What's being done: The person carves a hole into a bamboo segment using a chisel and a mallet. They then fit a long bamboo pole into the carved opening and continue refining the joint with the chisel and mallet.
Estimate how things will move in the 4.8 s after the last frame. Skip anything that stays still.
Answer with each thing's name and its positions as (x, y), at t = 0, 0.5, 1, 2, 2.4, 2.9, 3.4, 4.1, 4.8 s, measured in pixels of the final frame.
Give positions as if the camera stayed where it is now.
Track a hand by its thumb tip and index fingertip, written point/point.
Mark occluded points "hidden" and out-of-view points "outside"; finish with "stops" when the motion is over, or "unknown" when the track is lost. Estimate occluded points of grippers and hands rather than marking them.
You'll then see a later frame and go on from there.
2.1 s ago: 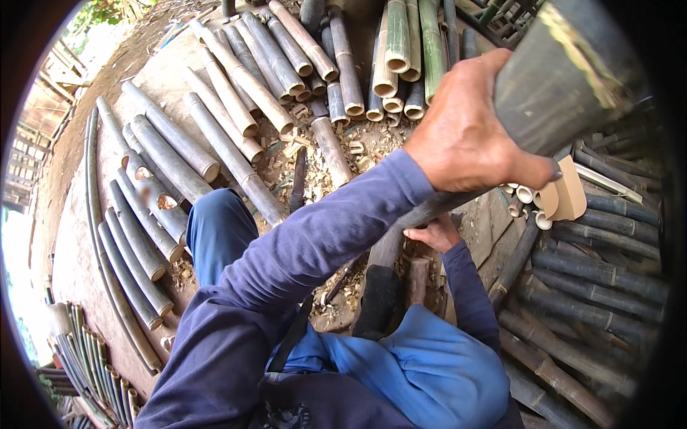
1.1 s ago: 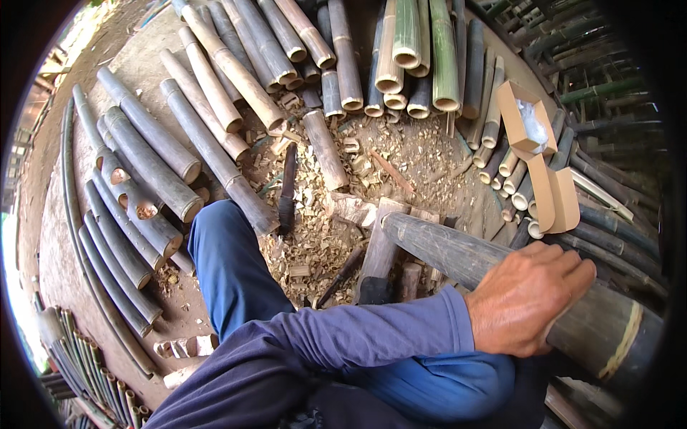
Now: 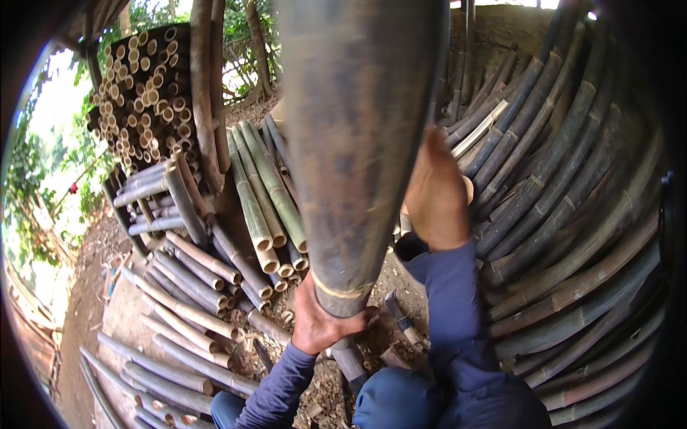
long dark bamboo pole: (354, 182) (271, 253) (237, 336) (207, 352) (196, 371) (211, 370) (212, 359) (207, 349) (207, 349)
curved knife with wrapped wooden handle: (404, 320) (404, 320) (404, 320) (404, 320) (404, 320) (404, 320) (417, 315) (366, 331) hidden
left hand: (376, 314)/(350, 265) (372, 303)/(338, 253) (356, 346)/(317, 278) (270, 355)/(267, 341) (242, 365)/(249, 367) (236, 372)/(218, 370) (324, 378)/(308, 354) (398, 344)/(403, 299) (346, 316)/(314, 291)
right hand: (417, 130)/(382, 126) (382, 306)/(382, 304) (348, 350)/(354, 326) (425, 349)/(431, 331) (400, 389)/(393, 365) (323, 387)/(319, 368) (416, 320)/(422, 306) (380, 333)/(378, 323) (347, 314)/(343, 306)

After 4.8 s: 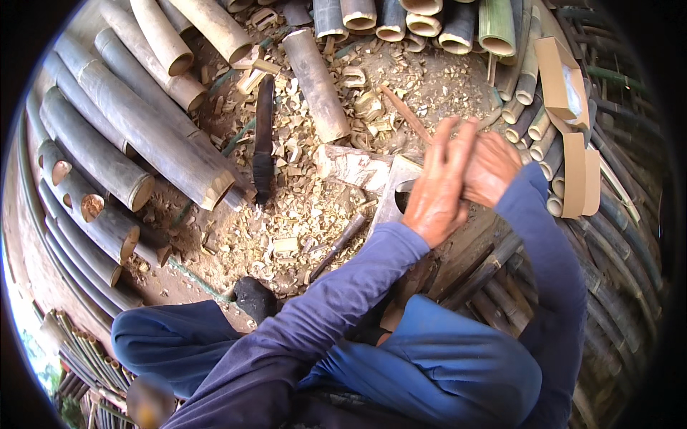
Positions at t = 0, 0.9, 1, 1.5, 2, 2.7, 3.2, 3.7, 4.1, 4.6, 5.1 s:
curved knife with wrapped wooden handle: hidden (418, 281) (432, 280) (413, 270) (404, 269) (465, 162) (429, 185) (419, 196) (434, 234) (447, 275) (404, 263)
left hand: (457, 190)/(471, 121) (417, 276)/(462, 248) (427, 269)/(469, 236) (412, 284)/(445, 263) (397, 281)/(436, 263) (473, 197)/(481, 135) (468, 216)/(513, 175) (473, 225)/(492, 157) (430, 280)/(485, 228) (446, 277)/(480, 233) (373, 307)/(376, 250)
right hand: (451, 177)/(454, 160) (405, 284)/(411, 243) (413, 271)/(412, 237) (410, 267)/(410, 243) (399, 258)/(402, 240) (439, 169)/(447, 160) (461, 186)/(466, 172) (445, 208)/(440, 184) (407, 255)/(410, 224) (415, 254)/(413, 226) (433, 242)/(407, 239)

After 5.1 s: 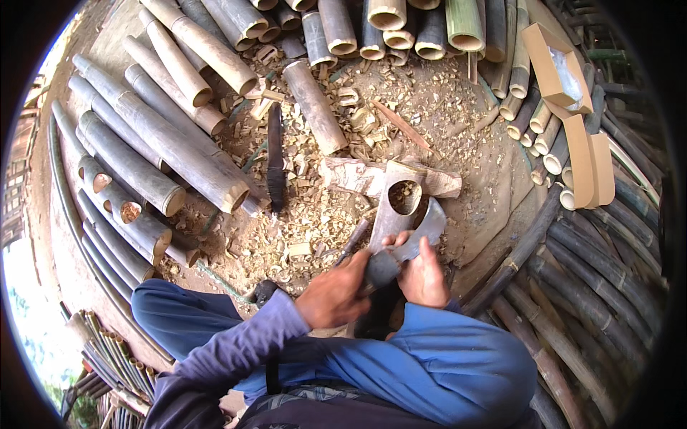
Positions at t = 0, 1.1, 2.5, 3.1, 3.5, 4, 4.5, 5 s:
curved knife with wrapped wooden handle: (395, 257) (412, 256) (405, 231) (360, 231) (406, 257) (359, 219) (389, 225) (417, 191)
left hand: (367, 299)/(367, 246) (420, 298)/(391, 286) (387, 250)/(387, 243) (333, 250)/(323, 239) (405, 291)/(381, 277) (339, 245)/(328, 231) (374, 258)/(360, 249) (454, 219)/(494, 183)
right hand: (421, 236)/(397, 235) (413, 217)/(405, 237) (414, 219)/(397, 216) (388, 215)/(370, 221) (411, 220)/(408, 230) (389, 201)/(371, 204) (400, 214)/(376, 213) (444, 204)/(448, 184)

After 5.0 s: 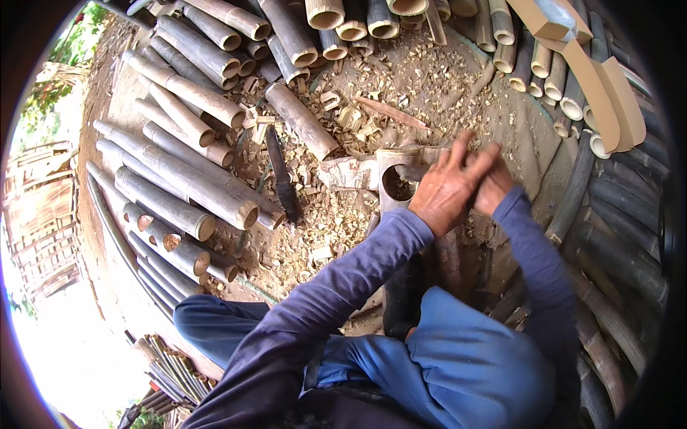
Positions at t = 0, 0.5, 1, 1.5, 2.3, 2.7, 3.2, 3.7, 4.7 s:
curved knife with wrapped wooden handle: (418, 174) (433, 218) (446, 261) (428, 202) (471, 242) (442, 171) (438, 169) (441, 165) (445, 241)
left hand: (463, 196)/(494, 145) (452, 171)/(428, 107) (431, 253)/(465, 217) (475, 199)/(454, 127) (348, 202)/(330, 171) (385, 143)/(353, 135) (391, 148)/(350, 136) (388, 156)/(361, 145) (408, 219)/(395, 201)
right hand: (454, 182)/(454, 159) (426, 160)/(425, 150) (423, 240)/(414, 224) (468, 196)/(453, 177) (468, 220)/(462, 204) (455, 180)/(448, 162) (449, 174)/(436, 157) (446, 166)/(433, 154) (435, 227)/(421, 232)

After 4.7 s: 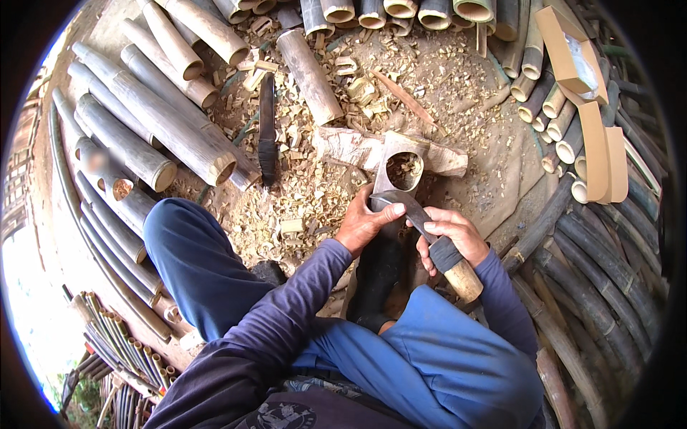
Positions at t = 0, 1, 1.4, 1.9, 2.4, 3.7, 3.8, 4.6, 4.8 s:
curved knife with wrapped wooden handle: (434, 238) (418, 231) (409, 242) (434, 252) (460, 261) (498, 198) (501, 189) (487, 253) (487, 253)
dark slender chisel: (344, 228) (344, 228) (344, 228) (344, 228) (344, 228) (344, 228) (344, 228) (319, 164) (328, 158)
left hand: (403, 209)/(383, 186) (401, 186)/(382, 188) (400, 182)/(382, 179) (412, 190)/(381, 175) (417, 179)/(372, 170) (373, 149)/(338, 141) (362, 163)/(331, 154) (298, 123)/(306, 117) (300, 87)/(327, 90)
right hand: (431, 223)/(414, 225) (420, 211)/(407, 210) (409, 216)/(404, 208) (428, 229)/(416, 212) (443, 228)/(431, 213) (484, 159)/(469, 143) (487, 164)/(480, 144) (444, 238)/(461, 231) (409, 276)/(429, 273)

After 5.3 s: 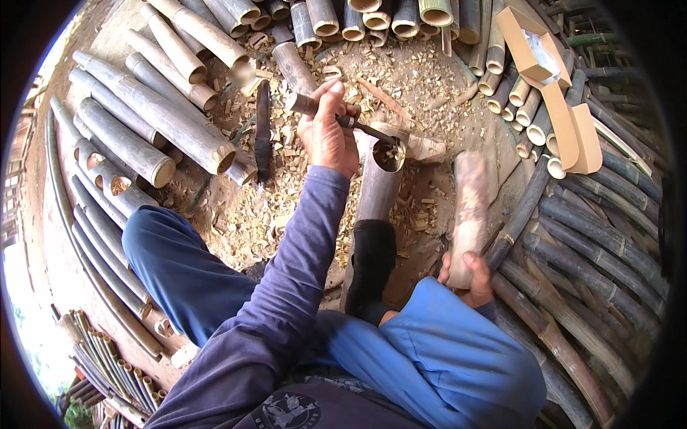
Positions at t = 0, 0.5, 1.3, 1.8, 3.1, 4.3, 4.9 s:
dark slender chisel: (343, 120) (356, 129) (361, 131) (365, 132) (364, 137) (359, 148) (368, 144)
wooden club mallet: (468, 220) (439, 89) (310, 96) (367, 87) (353, 93) (341, 106) (351, 102)
left hand: (336, 86)/(339, 86) (353, 93)/(356, 106) (382, 119)/(367, 102) (374, 119)/(363, 104) (360, 114)/(353, 104) (352, 123)/(342, 106) (354, 112)/(346, 100)
right hand: (465, 261)/(450, 252) (480, 170)/(493, 94) (413, 141)/(378, 65) (447, 142)/(421, 51) (423, 136)/(383, 49) (418, 144)/(361, 62) (426, 140)/(376, 63)

